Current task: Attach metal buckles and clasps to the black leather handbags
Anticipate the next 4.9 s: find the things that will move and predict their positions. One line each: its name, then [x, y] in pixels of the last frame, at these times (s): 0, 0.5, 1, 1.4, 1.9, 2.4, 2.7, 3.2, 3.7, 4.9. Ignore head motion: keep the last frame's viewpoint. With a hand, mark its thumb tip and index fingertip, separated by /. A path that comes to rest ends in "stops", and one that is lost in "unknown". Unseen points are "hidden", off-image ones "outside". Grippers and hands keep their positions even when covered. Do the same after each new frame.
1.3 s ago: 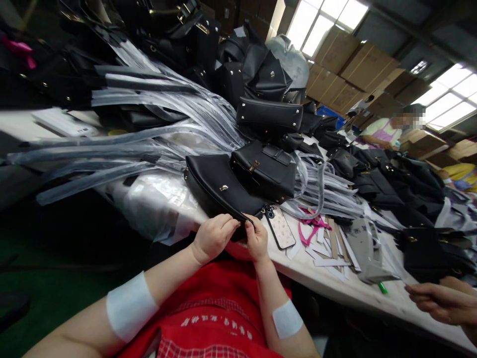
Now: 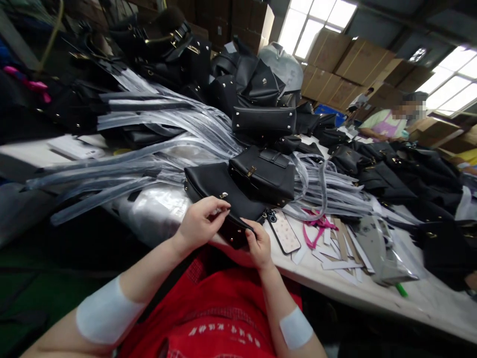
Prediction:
black leather handbag: [222, 197] [224, 199] [225, 199] [231, 204] [233, 210] [232, 212] [230, 212] [229, 206] [220, 206] [173, 304]
small crumpled wad of protective film: hidden hidden hidden hidden hidden hidden hidden hidden [190, 230] [65, 248]
left hand: [228, 217]/[231, 215] [238, 236]/[242, 232] [235, 231]/[237, 233] [226, 192]/[225, 190] [231, 198]/[224, 198] [227, 198]/[222, 197] [231, 199]/[221, 196] [230, 191]/[226, 196] [200, 230]/[202, 233] [95, 233]/[105, 229]
right hand: [248, 231]/[241, 223] [249, 230]/[242, 223] [249, 231]/[243, 223] [247, 234]/[243, 223] [245, 236]/[243, 224] [245, 236]/[243, 225] [244, 236]/[242, 225] [245, 236]/[241, 225] [248, 235]/[243, 225] [231, 302]/[225, 276]

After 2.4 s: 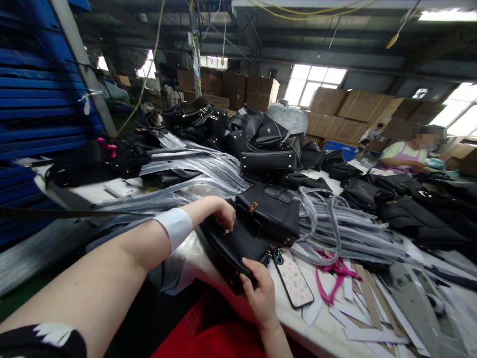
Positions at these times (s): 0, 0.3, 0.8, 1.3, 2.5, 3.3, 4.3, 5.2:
black leather handbag: [234, 249] [232, 248] [231, 242] [223, 241] [163, 353] [166, 354] [187, 326] [172, 317]
small crumpled wad of protective film: hidden hidden hidden [192, 265] [92, 273] [156, 293] hidden [133, 335]
left hand: [231, 233]/[226, 232] [235, 234]/[225, 231] [233, 226]/[229, 231] [201, 265]/[202, 269] [117, 261]/[124, 258] [173, 293]/[175, 292] [173, 341]/[174, 344] [152, 324]/[149, 335]
right hand: [245, 276]/[243, 263] [245, 276]/[243, 263] [245, 276]/[242, 263] [249, 276]/[244, 263] outside/[221, 324] outside [179, 356]/outside [161, 341]/outside

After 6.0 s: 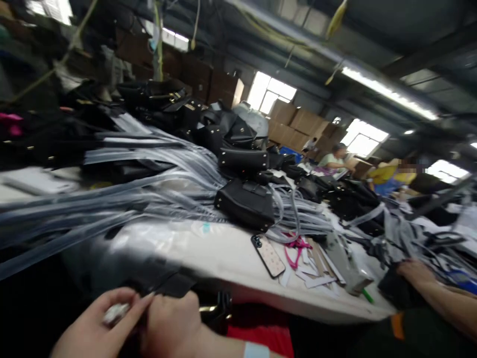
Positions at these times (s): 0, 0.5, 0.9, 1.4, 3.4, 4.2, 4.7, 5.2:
black leather handbag: [183, 298] [185, 298] [176, 318] [172, 310] outside outside outside outside
small crumpled wad of protective film: [143, 318] [142, 311] [135, 314] [94, 287] outside hidden hidden hidden
right hand: [143, 322]/[150, 309] [162, 323]/[156, 310] [186, 270]/[167, 290] [190, 271]/[179, 283] outside unknown

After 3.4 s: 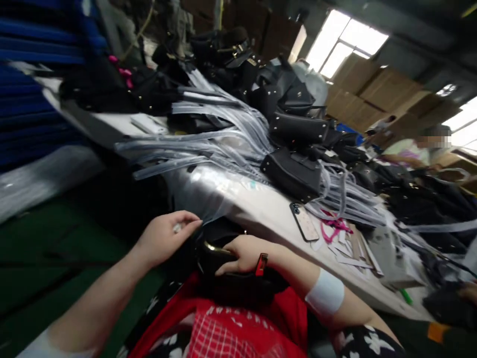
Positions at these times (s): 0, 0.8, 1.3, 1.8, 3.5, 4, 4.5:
black leather handbag: [235, 264] [233, 259] [232, 256] [231, 263] hidden [387, 172] hidden

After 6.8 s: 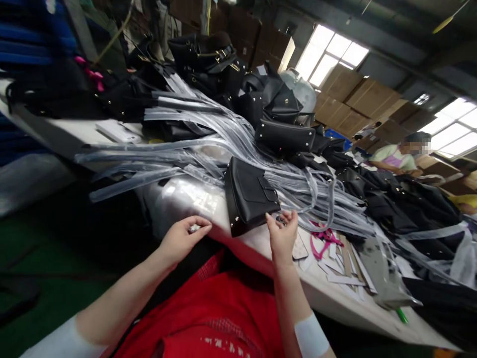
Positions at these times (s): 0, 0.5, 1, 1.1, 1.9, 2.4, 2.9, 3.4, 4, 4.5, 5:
black leather handbag: [250, 196] [248, 193] [249, 189] [248, 189] [247, 194] [247, 195] [248, 197] [248, 197] [248, 196] [247, 200] [250, 232]
small crumpled wad of protective film: [195, 228] [221, 222] [223, 218] [223, 218] [218, 227] [221, 233] hidden hidden hidden hidden hidden
left hand: [214, 228]/[211, 229] [236, 222]/[235, 218] [239, 219]/[234, 223] [238, 219]/[234, 222] [229, 225]/[227, 229] [231, 229]/[232, 231] [225, 230]/[230, 234] [220, 215]/[212, 221] [202, 217]/[202, 223] [209, 216]/[201, 231] [196, 214]/[202, 214]
right hand: [266, 215]/[285, 208] [253, 220]/[250, 207] [243, 221]/[243, 206] [245, 221]/[244, 206] [246, 220]/[247, 207] [246, 221]/[247, 207] [243, 221]/[245, 208] [246, 221]/[247, 207] [283, 220]/[277, 219] [264, 201]/[263, 201] [281, 221]/[275, 217]

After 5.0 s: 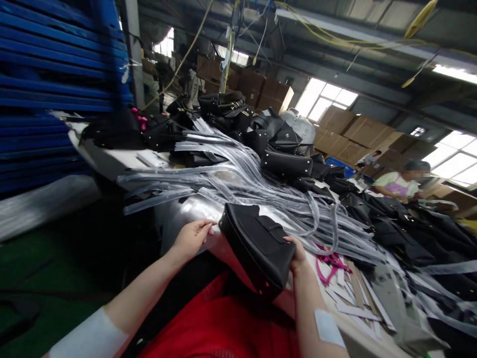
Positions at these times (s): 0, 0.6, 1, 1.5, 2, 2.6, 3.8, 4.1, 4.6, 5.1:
black leather handbag: [257, 249] [256, 248] [253, 242] [251, 240] [251, 242] [259, 253] stops
left hand: [213, 225]/[216, 226] [226, 216]/[222, 220] [228, 215]/[223, 217] [228, 214]/[223, 216] [226, 215]/[223, 219] [225, 216]/[226, 216] [226, 219]/[227, 217] [223, 215]/[225, 219] [204, 218]/[209, 219] [219, 224]/[222, 226]

